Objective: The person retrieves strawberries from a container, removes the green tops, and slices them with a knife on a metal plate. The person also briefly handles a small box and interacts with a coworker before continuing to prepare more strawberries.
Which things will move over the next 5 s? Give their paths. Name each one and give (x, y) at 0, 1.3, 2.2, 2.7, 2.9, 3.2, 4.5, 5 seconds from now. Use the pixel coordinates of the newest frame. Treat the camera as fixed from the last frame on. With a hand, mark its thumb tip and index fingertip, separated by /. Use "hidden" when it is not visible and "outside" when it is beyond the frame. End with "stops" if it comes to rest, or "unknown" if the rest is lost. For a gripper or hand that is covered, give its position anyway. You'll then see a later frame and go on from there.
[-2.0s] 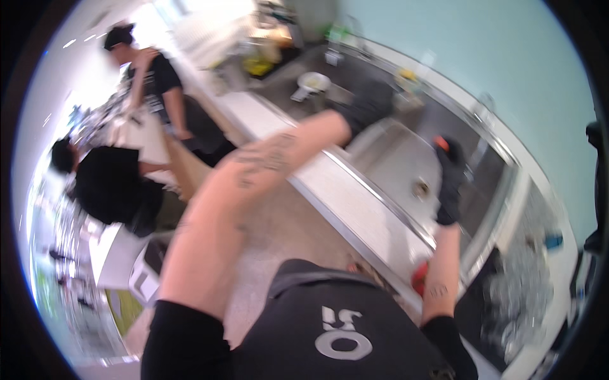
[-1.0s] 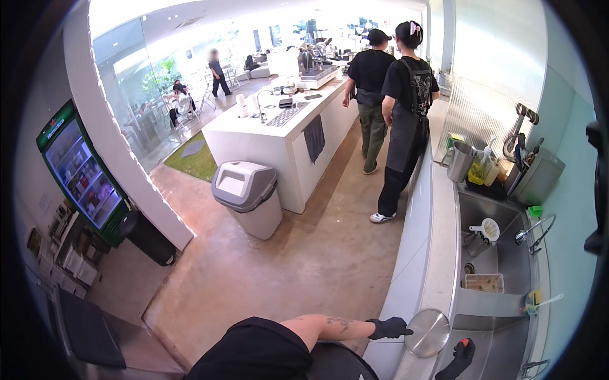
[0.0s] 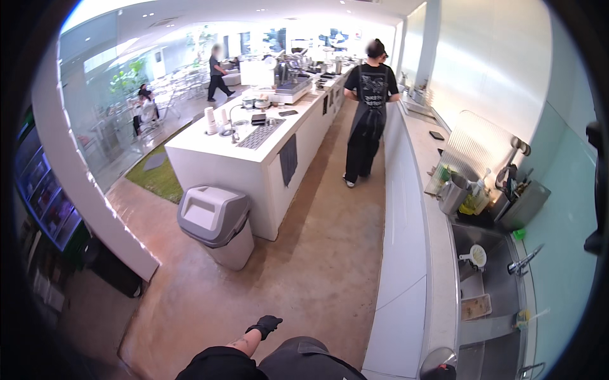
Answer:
plump red strawberry: hidden hidden (429, 303) (428, 369) (431, 369) (436, 364) stops
right hand: (441, 368)/(440, 368) (360, 379)/(361, 379) (420, 303)/(429, 304) (422, 368)/(427, 375) (430, 369)/(432, 377) (463, 319)/(469, 320) (535, 176)/(536, 178) (540, 186)/(541, 187)

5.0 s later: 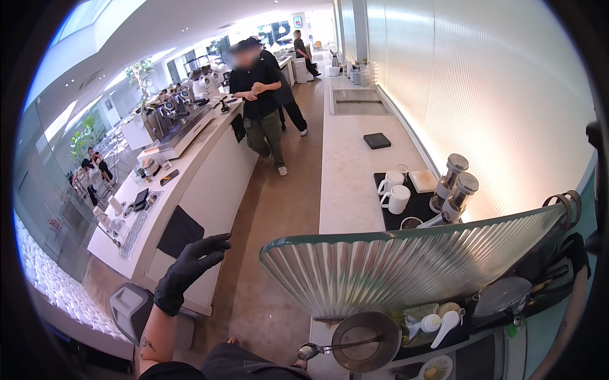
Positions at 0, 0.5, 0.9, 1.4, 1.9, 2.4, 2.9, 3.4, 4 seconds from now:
left hand: (222, 256)/(227, 236) (186, 268)/(196, 256) (208, 291)/(212, 283) (216, 324)/(219, 323) (223, 323)/(227, 324) (234, 320)/(236, 322) (273, 341)/(277, 340) outside unknown

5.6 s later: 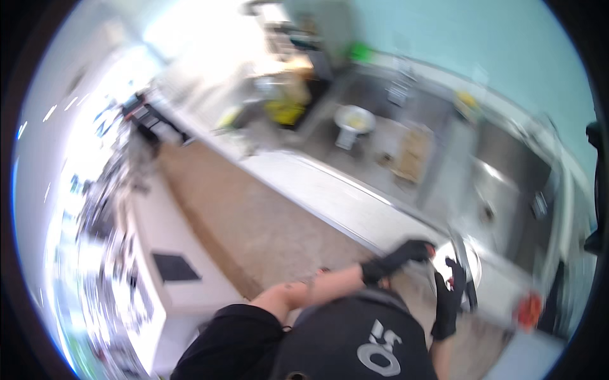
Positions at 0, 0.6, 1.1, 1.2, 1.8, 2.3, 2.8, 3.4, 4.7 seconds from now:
slender orange-red strawberry: (431, 251) (289, 228) (194, 236) (187, 236) (178, 180) (210, 131) (225, 129) (215, 133) (213, 132)
green and yellow carton: hidden (226, 136) (226, 136) (226, 136) (226, 136) (230, 132) (206, 142) (196, 141) (195, 139)
left hand: (421, 255)/(429, 250) (287, 234)/(294, 224) (194, 240)/(199, 233) (187, 242)/(191, 236) (176, 184)/(180, 179) (210, 133)/(217, 131) (224, 132)/(231, 131) (217, 131)/(222, 135) (216, 131)/(218, 135)
right hand: (437, 253)/(442, 242) (296, 235)/(295, 223) (198, 236)/(194, 226) (195, 228)/(193, 219) (206, 167)/(208, 160) (231, 139)/(238, 141) (208, 149)/(215, 148) (197, 150)/(205, 144) (197, 148)/(203, 142)

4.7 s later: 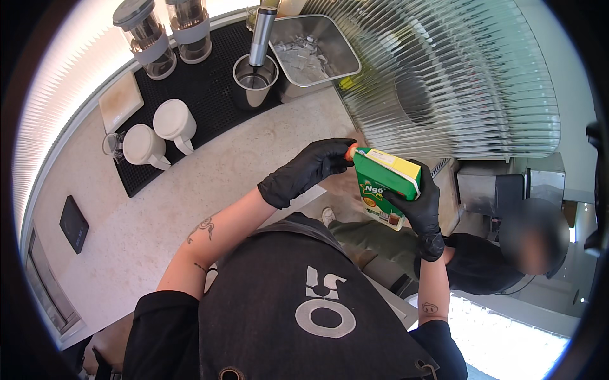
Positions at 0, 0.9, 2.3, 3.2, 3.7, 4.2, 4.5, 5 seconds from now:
slender orange-red strawberry: (351, 151) (352, 144) (263, 197) (192, 367) (152, 374) (95, 369) hidden hidden
green and yellow carton: (385, 184) (384, 175) (373, 154) stops
left hand: (344, 146)/(357, 145) (344, 137)/(357, 134) (266, 211)/(252, 184) (197, 374)/(179, 361) (157, 377)/(147, 368) (129, 378)/(125, 373) (152, 372)/(154, 370) (146, 377)/(149, 377)
right hand: (386, 192)/(407, 164) (382, 188)/(405, 164) (334, 192)/(328, 181) (202, 367)/(187, 366) (156, 375)/(149, 376) (97, 368)/(92, 367) unknown

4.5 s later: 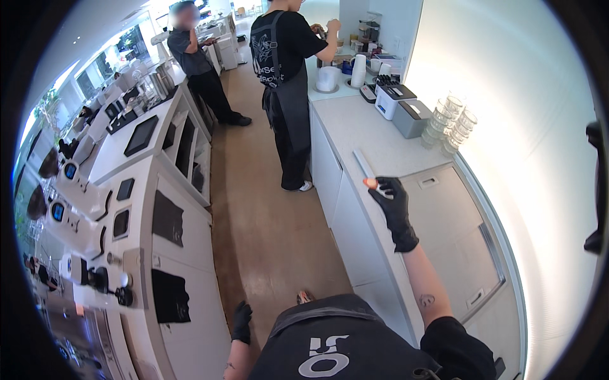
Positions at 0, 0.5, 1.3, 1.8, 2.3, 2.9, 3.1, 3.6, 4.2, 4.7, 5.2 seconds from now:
slender orange-red strawberry: (370, 182) (354, 80) (336, 47) (328, 45) (330, 47) (330, 48) (329, 48) hidden hidden hidden hidden
left hand: (247, 306)/(244, 301) (222, 257)/(218, 256) (234, 219)/(231, 220) (236, 214)/(233, 218) (238, 215)/(234, 219) (239, 217)/(235, 219) (238, 219)/(234, 221) (239, 203)/(239, 204) (349, 203)/(349, 207) (381, 338)/(378, 335) outside
right hand: (371, 192)/(377, 182) (353, 84)/(358, 80) (336, 49)/(339, 47) (328, 47)/(331, 46) (330, 50)/(334, 48) (329, 50)/(334, 48) (328, 49)/(333, 48) (341, 91)/(347, 88) (279, 373)/(275, 373) outside outside

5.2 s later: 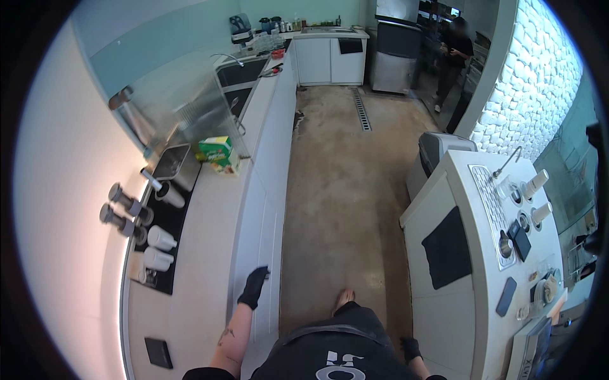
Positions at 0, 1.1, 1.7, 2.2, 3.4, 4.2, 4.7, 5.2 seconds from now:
small red strawberry: hidden hidden hidden hidden (275, 48) (272, 50) (272, 70) (272, 70)
green strawberry top: hidden hidden hidden hidden (275, 45) (272, 46) (266, 56) (265, 57)
left hand: (265, 270)/(268, 268) (288, 101)/(288, 102) (280, 82)/(272, 79) (282, 78)/(274, 75) (275, 48)/(266, 51) (272, 48)/(266, 53) (275, 69)/(267, 69) (274, 70)/(269, 69)
right hand: (401, 338)/(399, 340) (365, 130)/(364, 134) (294, 56)/(293, 56) (280, 57)/(278, 56) (278, 46)/(271, 47) (272, 48)/(271, 49) (269, 57)/(267, 57) (283, 56)/(280, 55)

